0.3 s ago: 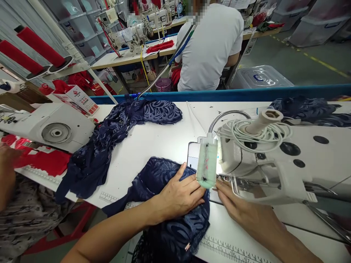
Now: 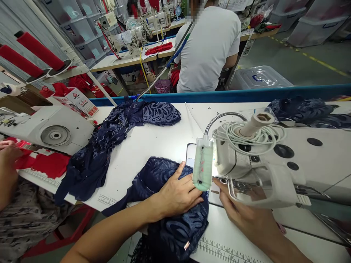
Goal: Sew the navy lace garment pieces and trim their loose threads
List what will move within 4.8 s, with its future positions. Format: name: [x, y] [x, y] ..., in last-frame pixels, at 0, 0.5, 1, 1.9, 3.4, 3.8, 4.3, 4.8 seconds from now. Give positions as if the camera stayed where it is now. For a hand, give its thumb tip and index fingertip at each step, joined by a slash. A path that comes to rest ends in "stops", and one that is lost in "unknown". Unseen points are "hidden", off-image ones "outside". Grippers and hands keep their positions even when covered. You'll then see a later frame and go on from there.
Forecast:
navy lace bra garment: [169, 207] [169, 201] [168, 201] [167, 199] [165, 199] [162, 192] [166, 201] [162, 187]
left hand: [203, 199]/[206, 186] [203, 188]/[200, 183] [202, 189]/[199, 183] [202, 188]/[200, 182] [213, 209]/[200, 199] [192, 193]/[199, 185] [195, 171]/[196, 177] [203, 191]/[203, 196]
right hand: [228, 195]/[217, 194] [240, 196]/[226, 195] [239, 196]/[225, 192] [226, 193]/[219, 189] [232, 187]/[235, 200] [238, 192]/[230, 199] [217, 205]/[207, 197] unknown

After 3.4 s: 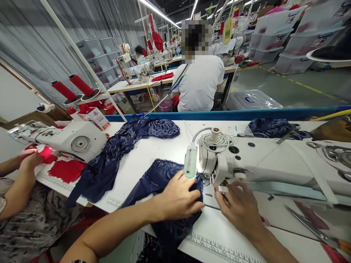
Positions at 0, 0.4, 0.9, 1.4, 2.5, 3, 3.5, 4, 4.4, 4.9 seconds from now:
navy lace bra garment: [166, 199] [164, 194] [167, 200] [163, 188] [164, 192] [165, 192] [167, 191] [168, 187] [168, 185] [168, 181]
left hand: [205, 206]/[196, 199] [190, 196]/[195, 189] [191, 176]/[193, 182] [198, 192]/[198, 198] [202, 202]/[198, 187] [201, 200]/[200, 189] [198, 197]/[199, 190] [197, 192]/[197, 187] [193, 191]/[197, 188] [191, 185]/[191, 187]
right hand: [220, 187]/[222, 198] [224, 190]/[219, 198] [207, 200]/[200, 196] unknown

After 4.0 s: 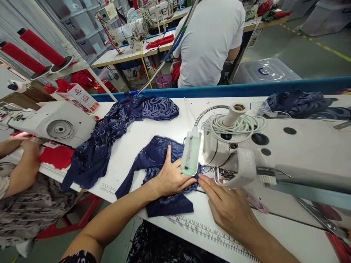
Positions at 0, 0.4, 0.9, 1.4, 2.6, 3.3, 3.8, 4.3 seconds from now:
navy lace bra garment: [163, 174] [163, 172] [163, 167] [159, 171] [178, 233] [184, 236] [183, 236] [184, 231]
scissors with red and orange handles: [331, 226] [331, 226] [331, 226] [331, 226] [331, 226] hidden hidden [260, 223]
left hand: [195, 179]/[195, 174] [191, 179]/[195, 175] [189, 172]/[189, 173] [185, 175]/[192, 170] [200, 205]/[198, 192] [206, 204]/[200, 194] [205, 200]/[198, 192] [206, 201]/[201, 195]
right hand: [214, 193]/[199, 182] [217, 192]/[201, 183] [215, 190]/[202, 177] [215, 189]/[204, 180] [205, 203]/[203, 209] unknown

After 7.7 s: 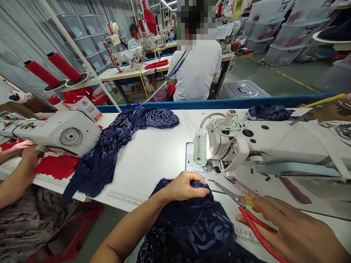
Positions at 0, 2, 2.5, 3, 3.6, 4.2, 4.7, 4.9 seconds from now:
navy lace bra garment: [192, 219] [191, 225] [190, 217] [146, 206] [139, 245] [193, 236] [185, 218] [190, 221]
scissors with red and orange handles: [243, 202] hidden hidden [332, 208] stops
pink thread snips: [242, 187] [242, 187] [242, 187] [242, 187] [245, 190] [279, 191] stops
left hand: [211, 193]/[206, 193] [213, 210]/[208, 207] [204, 188]/[202, 188] [139, 169]/[139, 163] [130, 212]/[133, 194] [194, 214]/[199, 191] [169, 195]/[166, 182] [159, 203]/[158, 205]

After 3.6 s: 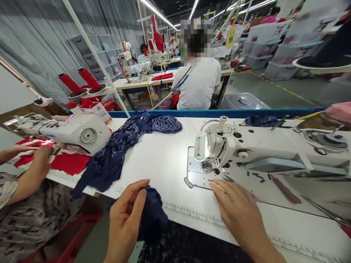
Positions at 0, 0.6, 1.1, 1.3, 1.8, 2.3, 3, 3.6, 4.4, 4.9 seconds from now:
navy lace bra garment: [151, 216] [193, 219] [186, 210] [191, 212] [203, 181] [199, 188] [199, 190] [199, 190] [203, 189] [201, 192]
pink thread snips: [241, 188] [271, 189] stops
left hand: [144, 189]/[144, 180] [195, 202]/[199, 183] [173, 191]/[170, 178] [163, 196]/[163, 198] [205, 202]/[206, 180] [215, 224]/[208, 190] [216, 232]/[209, 196] [213, 234]/[209, 196] [198, 174]/[201, 168] [199, 178]/[197, 178]
right hand: [223, 196]/[211, 185] [215, 202]/[213, 205] [206, 226]/[196, 219] unknown

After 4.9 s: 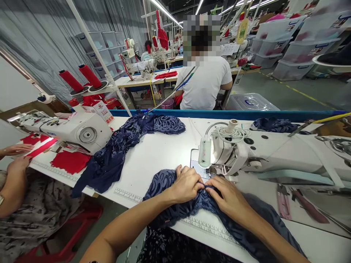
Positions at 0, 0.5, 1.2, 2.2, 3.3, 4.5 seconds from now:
navy lace bra garment: [204, 200] [205, 201] [204, 197] [205, 195] [193, 189] [204, 198]
left hand: [202, 185]/[200, 185] [201, 184]/[201, 183] [206, 235]/[209, 212] [214, 230]/[210, 204] [214, 217]/[205, 197] [214, 246]/[210, 206]
right hand: [207, 185]/[206, 188] [206, 182]/[207, 185] [202, 180]/[206, 184] [211, 186]/[208, 182] [212, 208]/[203, 196] [204, 182]/[208, 185]

